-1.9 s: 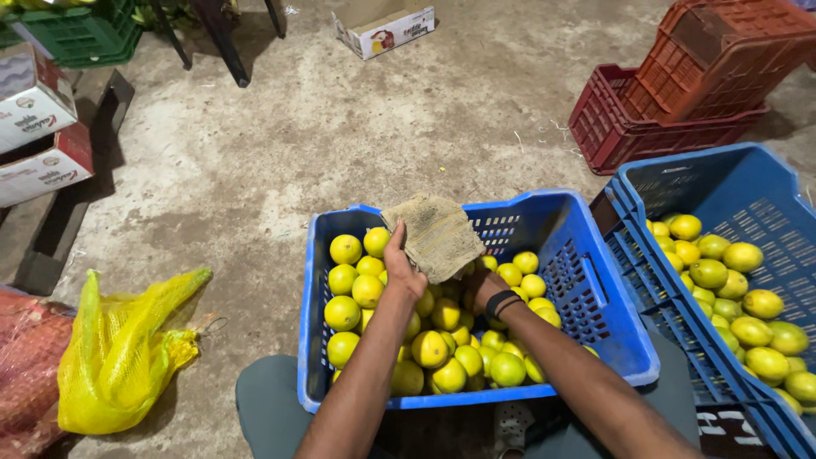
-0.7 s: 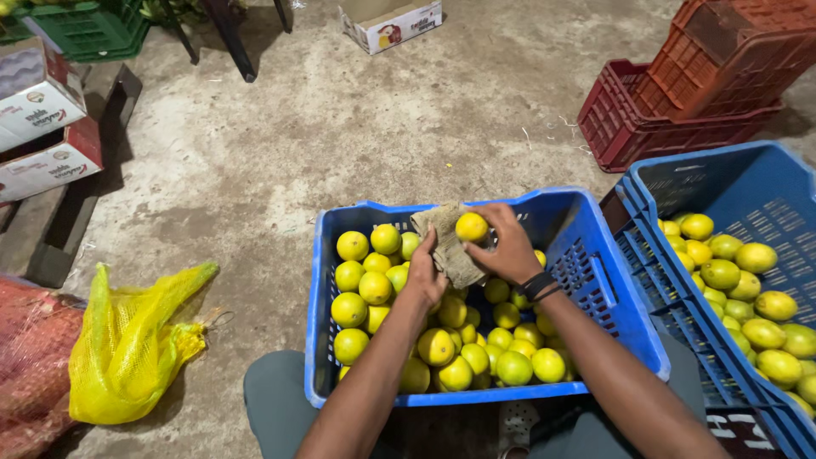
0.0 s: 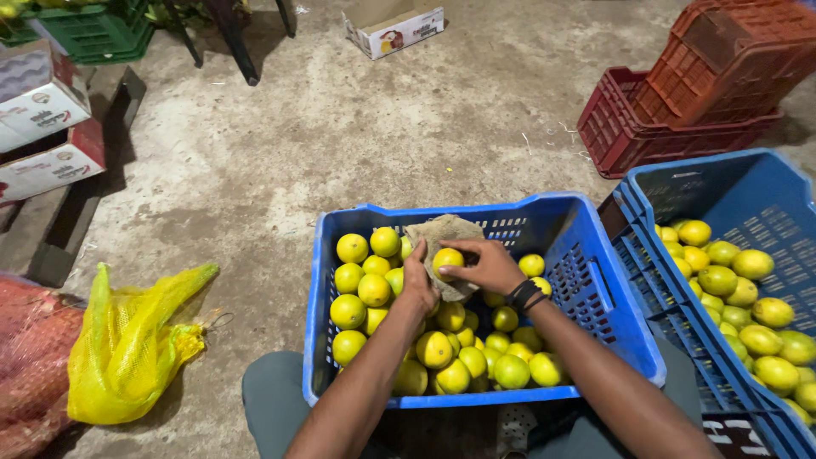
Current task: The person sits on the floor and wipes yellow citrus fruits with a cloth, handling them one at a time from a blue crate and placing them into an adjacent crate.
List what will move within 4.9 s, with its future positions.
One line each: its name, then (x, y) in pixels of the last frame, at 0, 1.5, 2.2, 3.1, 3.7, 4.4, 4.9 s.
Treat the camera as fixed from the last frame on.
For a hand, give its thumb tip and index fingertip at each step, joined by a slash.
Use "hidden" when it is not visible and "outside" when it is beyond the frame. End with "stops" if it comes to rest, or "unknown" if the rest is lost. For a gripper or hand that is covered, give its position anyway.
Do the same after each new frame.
yellow-green citrus fruit: (447, 263) (452, 266) (464, 234) (467, 229) (449, 256) (452, 248) (458, 243)
right hand: (443, 273)/(441, 243) (453, 284)/(449, 253) (455, 253)/(461, 219) (454, 243)/(474, 211) (446, 277)/(439, 242) (461, 266)/(455, 230) (458, 263)/(456, 227)

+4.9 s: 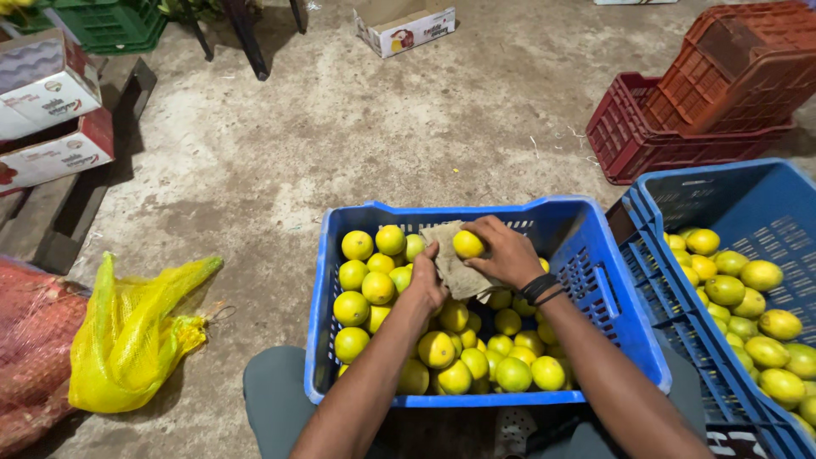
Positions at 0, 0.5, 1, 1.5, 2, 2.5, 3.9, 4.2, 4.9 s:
beige wiping cloth: (454, 260) (455, 265) (459, 266) (456, 264) (461, 269) (454, 261) (451, 256) (455, 256) (460, 242)
yellow-green citrus fruit: (468, 244) (461, 245) (473, 242) (470, 240) (454, 260) (455, 261) (459, 256) (468, 241) (462, 255)
right hand: (467, 263)/(467, 227) (460, 267)/(459, 231) (470, 262)/(471, 231) (458, 261)/(478, 225) (458, 275)/(451, 245) (458, 276)/(453, 245) (457, 276)/(456, 238) (468, 262)/(467, 228) (464, 279)/(456, 243)

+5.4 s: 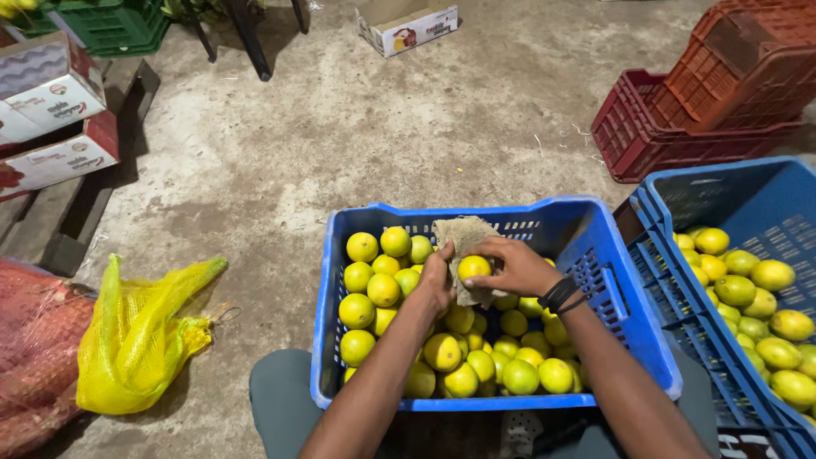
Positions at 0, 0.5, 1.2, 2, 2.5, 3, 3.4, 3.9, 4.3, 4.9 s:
yellow-green citrus fruit: (473, 269) (484, 261) (752, 248) stops
yellow citrus fruit: hidden hidden hidden hidden hidden (468, 245) (463, 265) (468, 256) (472, 246) (464, 256)
left hand: (450, 241)/(475, 245) (449, 241)/(474, 242) (445, 232)/(445, 226) (437, 234)/(442, 230) (439, 230)/(449, 229) (445, 239)/(466, 233) (444, 243)/(473, 249) (446, 238)/(476, 240) (441, 240)/(466, 236) (438, 237)/(466, 234)
right hand: (473, 285)/(466, 254) (482, 281)/(473, 248) (506, 262)/(510, 236) (478, 329)/(463, 306) (496, 282)/(506, 265) (483, 263)/(481, 230) (465, 285)/(456, 252) (475, 269)/(467, 238) (477, 266)/(479, 230) (467, 270)/(466, 242)

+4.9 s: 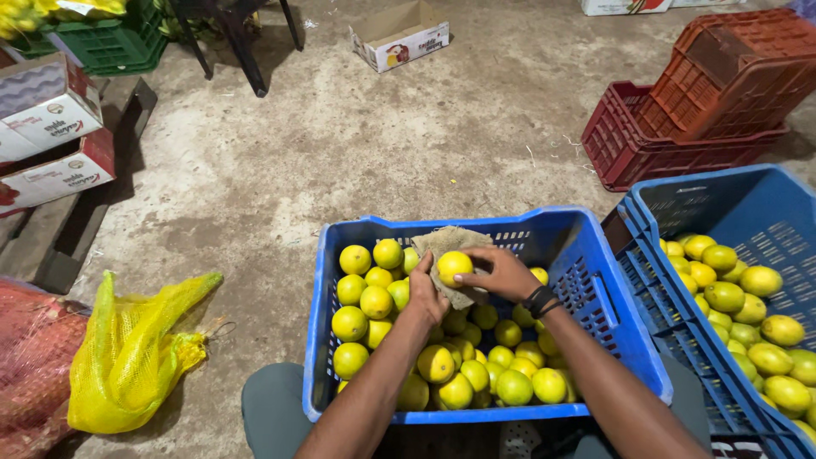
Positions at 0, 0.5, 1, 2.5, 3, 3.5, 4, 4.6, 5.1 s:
beige wiping cloth: (453, 258) (452, 258) (452, 256) (451, 257) (449, 255) (449, 253) (438, 243) (443, 241) (445, 245)
yellow citrus fruit: (454, 268) (453, 271) (453, 272) (454, 271) (451, 264) (456, 264) (446, 260) (446, 253) (459, 252)
right hand: (457, 282)/(456, 254) (453, 288)/(451, 256) (454, 290)/(453, 258) (456, 286)/(453, 256) (453, 287)/(453, 250) (456, 282)/(454, 245) (452, 285)/(451, 241) (451, 274)/(456, 235) (461, 274)/(462, 233)

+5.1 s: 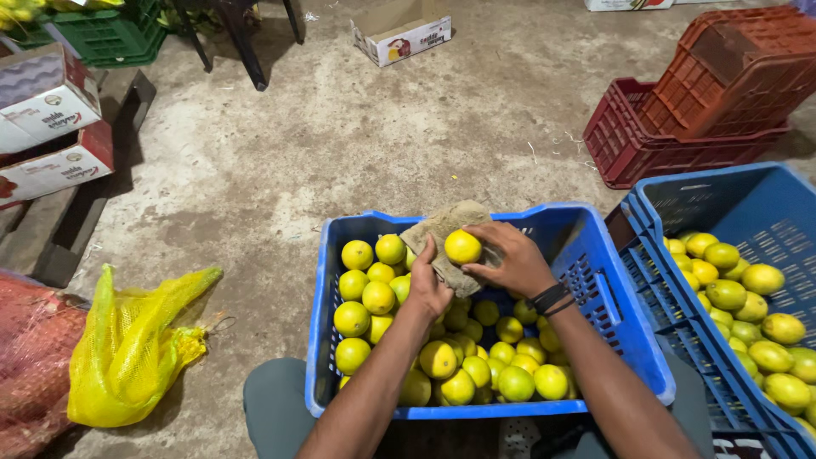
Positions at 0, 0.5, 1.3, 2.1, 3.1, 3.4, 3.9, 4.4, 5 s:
yellow citrus fruit: (463, 246) (466, 243) (461, 261) (464, 239) (468, 245) (460, 250) (454, 260) (455, 260) (479, 259)
right hand: (465, 269)/(466, 228) (469, 253)/(472, 225) (464, 273)/(460, 240) (463, 263)/(465, 223) (461, 263)/(471, 224) (469, 249)/(470, 222) (460, 279)/(452, 235) (461, 274)/(452, 239) (488, 280)/(475, 240)

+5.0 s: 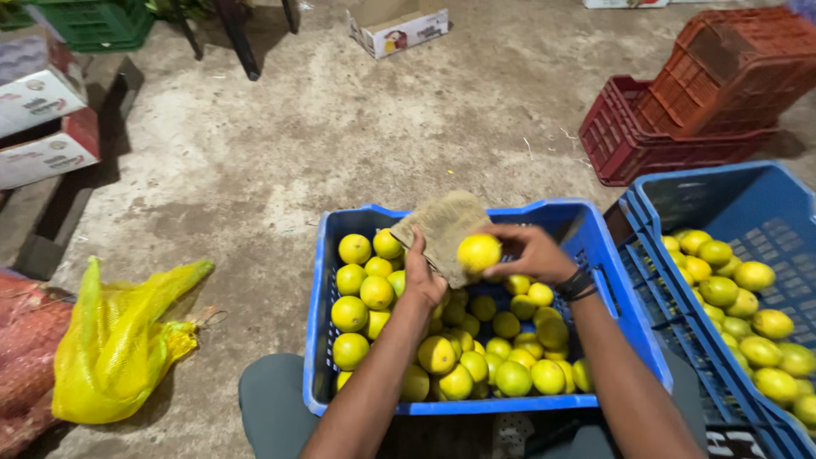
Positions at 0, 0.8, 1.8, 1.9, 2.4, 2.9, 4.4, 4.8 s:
yellow citrus fruit: (478, 254) (753, 326) stops
yellow citrus fruit: hidden hidden (500, 271) (505, 260) (461, 248) (465, 244) (457, 244) (448, 255)
right hand: (489, 275)/(476, 234) (501, 301)/(512, 271) (504, 287)/(506, 263) (499, 268)/(510, 249) (468, 263)/(468, 224) (469, 246)/(471, 221) (469, 249)/(466, 217) (456, 275)/(450, 235)

